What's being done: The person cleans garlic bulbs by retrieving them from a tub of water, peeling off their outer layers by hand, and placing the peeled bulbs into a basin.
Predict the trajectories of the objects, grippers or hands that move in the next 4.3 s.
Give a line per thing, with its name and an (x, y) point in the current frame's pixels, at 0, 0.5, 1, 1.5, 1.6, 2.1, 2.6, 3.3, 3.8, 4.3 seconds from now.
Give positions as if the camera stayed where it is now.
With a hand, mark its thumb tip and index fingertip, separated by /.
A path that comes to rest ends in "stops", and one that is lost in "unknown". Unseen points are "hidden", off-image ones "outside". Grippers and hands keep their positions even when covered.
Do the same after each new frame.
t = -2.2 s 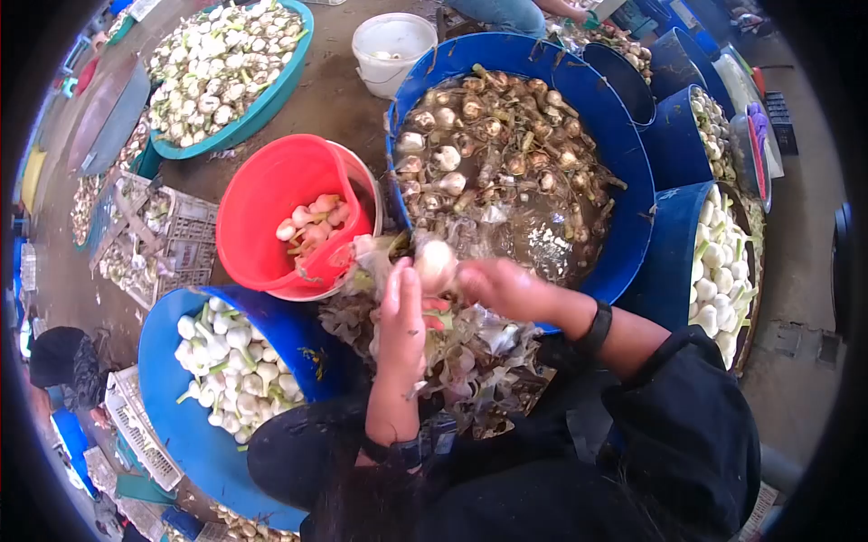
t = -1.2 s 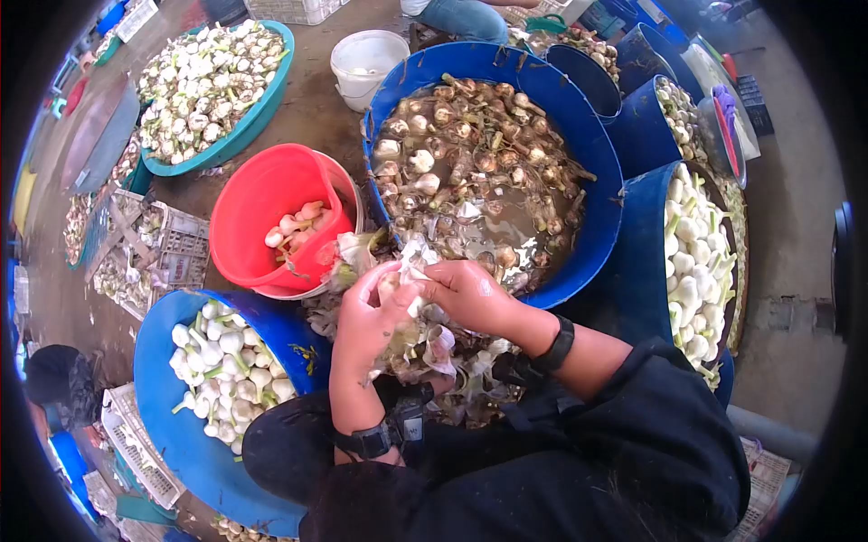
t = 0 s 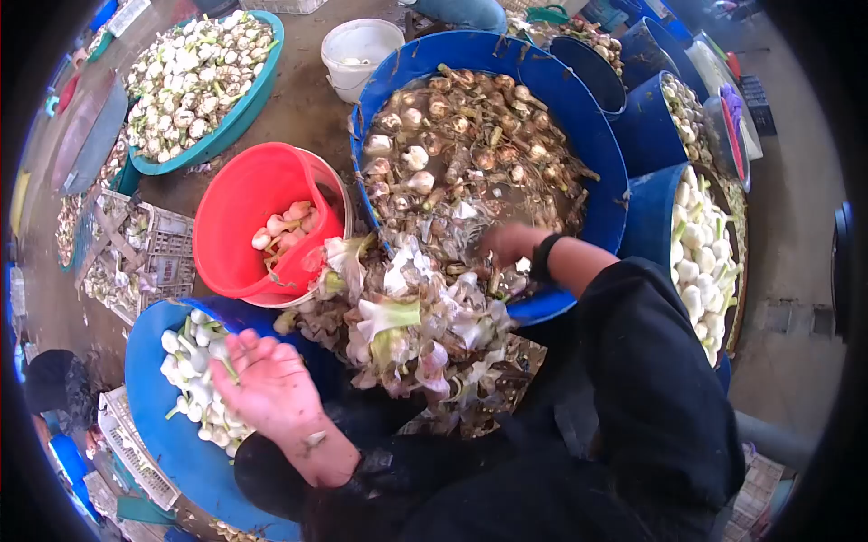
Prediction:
garlic bulb: hidden (426, 286) (407, 313) (428, 305) (413, 289) (302, 321) (177, 423) hidden hidden hidden
pinkish garlic bulb: hidden hidden hidden hidden hidden hidden hidden (369, 300) (411, 294) (425, 278)
left hand: (212, 357)/(232, 338) (439, 288)/(394, 248) (414, 302)/(412, 294) (422, 325)/(410, 272) (412, 314)/(402, 277) (280, 309)/(295, 292) (177, 395)/(176, 335) (364, 279)/(363, 273) (389, 283)/(400, 268) (420, 304)/(429, 284)
right hand: (495, 260)/(481, 252) (429, 250)/(427, 229) (437, 313)/(450, 311) (436, 257)/(429, 279) (438, 258)/(421, 276) (594, 205)/(569, 191) (469, 258)/(482, 250) (413, 307)/(399, 292) (420, 284)/(424, 308) (433, 264)/(422, 279)

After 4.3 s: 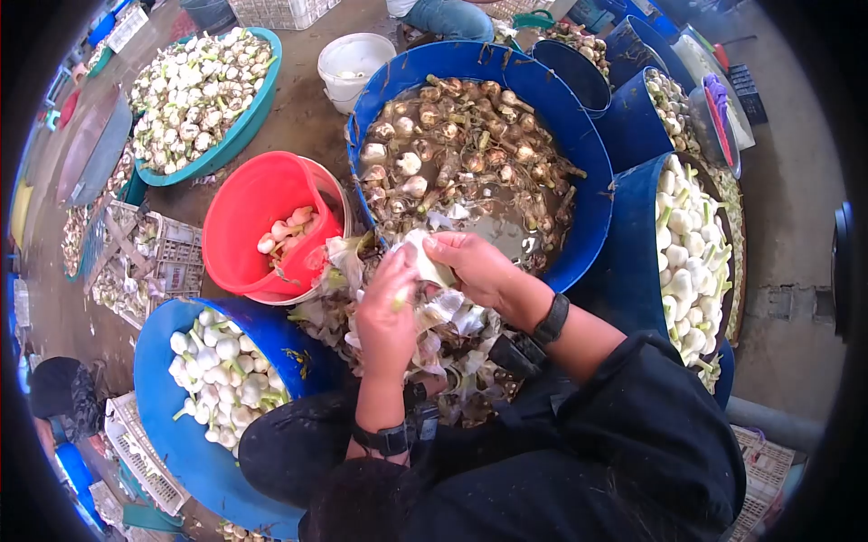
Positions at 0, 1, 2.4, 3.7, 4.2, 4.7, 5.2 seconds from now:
pinkish garlic bulb: (415, 263) (338, 271) hidden hidden hidden hidden hidden
left hand: (411, 287)/(419, 267) (306, 278)/(324, 273) (372, 267)/(379, 265) (382, 287)/(376, 264) (371, 326)/(402, 278) (405, 325)/(379, 273) (410, 307)/(376, 249)
right hand: (421, 249)/(413, 264) (490, 197)/(480, 202) (401, 291)/(413, 290) (403, 295)/(404, 304) (492, 242)/(485, 252) (420, 313)/(418, 303) (411, 313)/(417, 308)

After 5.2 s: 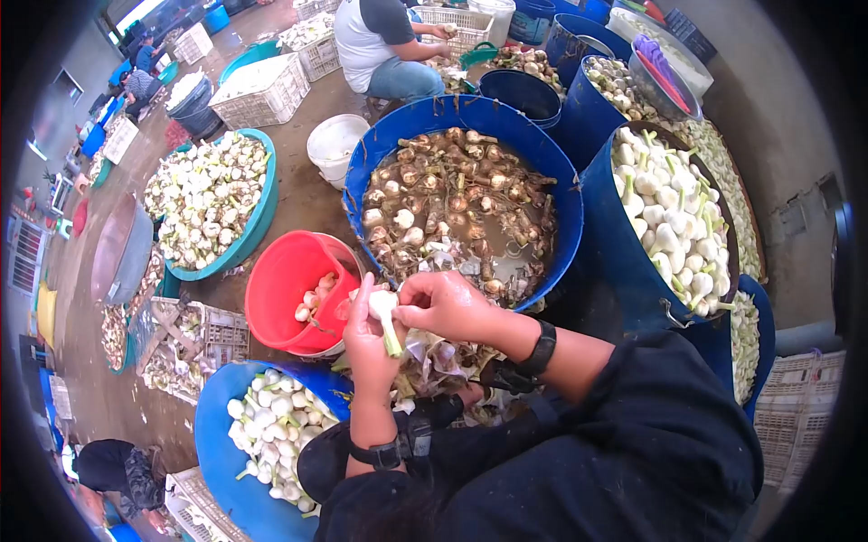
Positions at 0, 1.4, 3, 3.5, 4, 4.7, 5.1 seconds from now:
garlic bulb with green stem: (384, 306) hidden (311, 285) stops
garlic bulb: hidden hidden (378, 287) (274, 368) hidden hidden hidden
left hand: (405, 308)/(371, 272) (301, 285)/(326, 282) (368, 298)/(365, 282) (260, 370)/(264, 354) (325, 288)/(327, 290) (364, 287)/(371, 292) (371, 289)/(381, 282)
right hand: (402, 308)/(408, 307) (472, 250)/(469, 249) (412, 291)/(405, 287) (435, 290)/(415, 280) (482, 244)/(486, 240) (399, 302)/(402, 303) (393, 289)/(393, 289)

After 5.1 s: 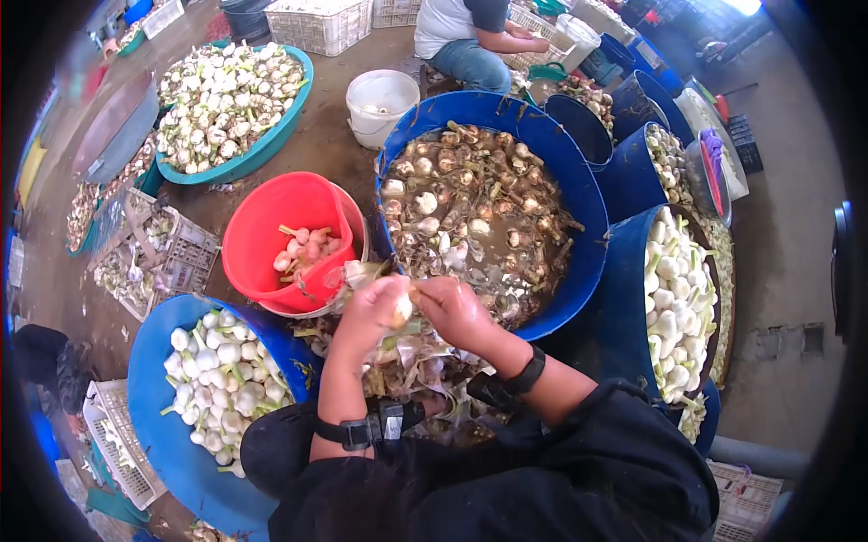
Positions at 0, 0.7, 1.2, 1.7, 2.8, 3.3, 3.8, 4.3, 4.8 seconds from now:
garlic bulb: (399, 306) (338, 292) (193, 373) hidden hidden hidden hidden hidden hidden
garlic bulb: hidden hidden hidden (402, 285) (416, 302) (413, 279) (274, 327) hidden hidden
left hand: (394, 280)/(403, 273) (314, 279)/(332, 260) (201, 347)/(214, 322) (387, 261)/(391, 261) (414, 294)/(414, 279) (402, 288)/(394, 267) (249, 320)/(257, 300) (334, 264)/(338, 262) (385, 269)/(389, 270)
right hand: (418, 288)/(415, 286) (549, 251)/(522, 235) (487, 249)/(494, 239) (428, 285)/(434, 292) (429, 301)/(431, 309) (463, 278)/(444, 272) (470, 292)/(451, 268) (503, 249)/(507, 245) (411, 312)/(423, 307)

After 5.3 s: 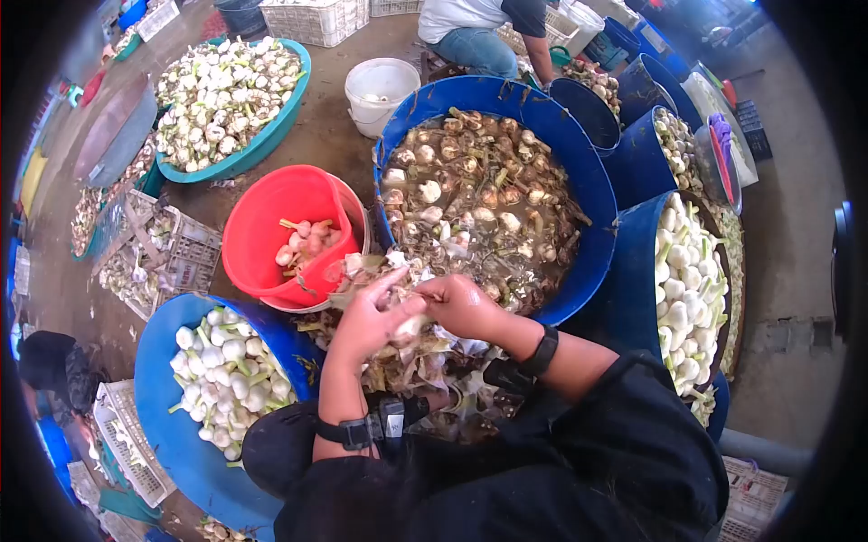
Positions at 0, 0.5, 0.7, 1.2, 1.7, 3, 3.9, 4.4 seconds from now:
garlic bulb: (406, 317) (349, 268) (282, 306) hidden hidden hidden hidden hidden
garlic bulb: hidden hidden hidden hidden (379, 282) (413, 291) (399, 274) (398, 299)
left hand: (411, 297)/(405, 267) (320, 274)/(341, 261) (257, 313)/(270, 293) (299, 269)/(310, 266) (370, 263)/(384, 275) (417, 298)/(394, 252) (380, 276)/(390, 268) (371, 272)/(384, 278)
right hand: (414, 292)/(418, 299) (519, 272)/(486, 248) (501, 236)/(469, 223) (511, 257)/(513, 251) (409, 298)/(407, 286) (429, 290)/(432, 284) (479, 292)/(461, 297) (408, 273)/(405, 254)

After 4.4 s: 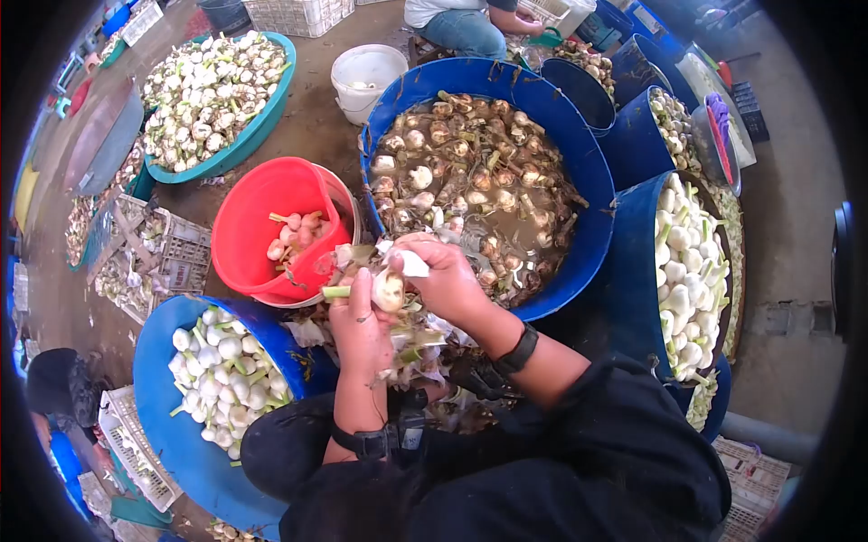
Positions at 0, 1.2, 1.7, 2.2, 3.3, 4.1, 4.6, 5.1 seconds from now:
garlic bulb: hidden hidden (382, 292) (389, 288) (329, 284) stops
left hand: (358, 265)/(371, 270) (335, 244)/(340, 241) (377, 258)/(385, 256) (363, 262)/(386, 245) (287, 271)/(310, 264) (297, 273)/(315, 289) (290, 277)/(317, 282) (291, 280)/(321, 271)
right hand: (394, 264)/(391, 244) (469, 253)/(470, 243) (404, 302)/(416, 303) (412, 279)/(405, 299) (425, 284)/(424, 265) (351, 289)/(367, 288) (354, 294)/(367, 286) (360, 293)/(373, 290)

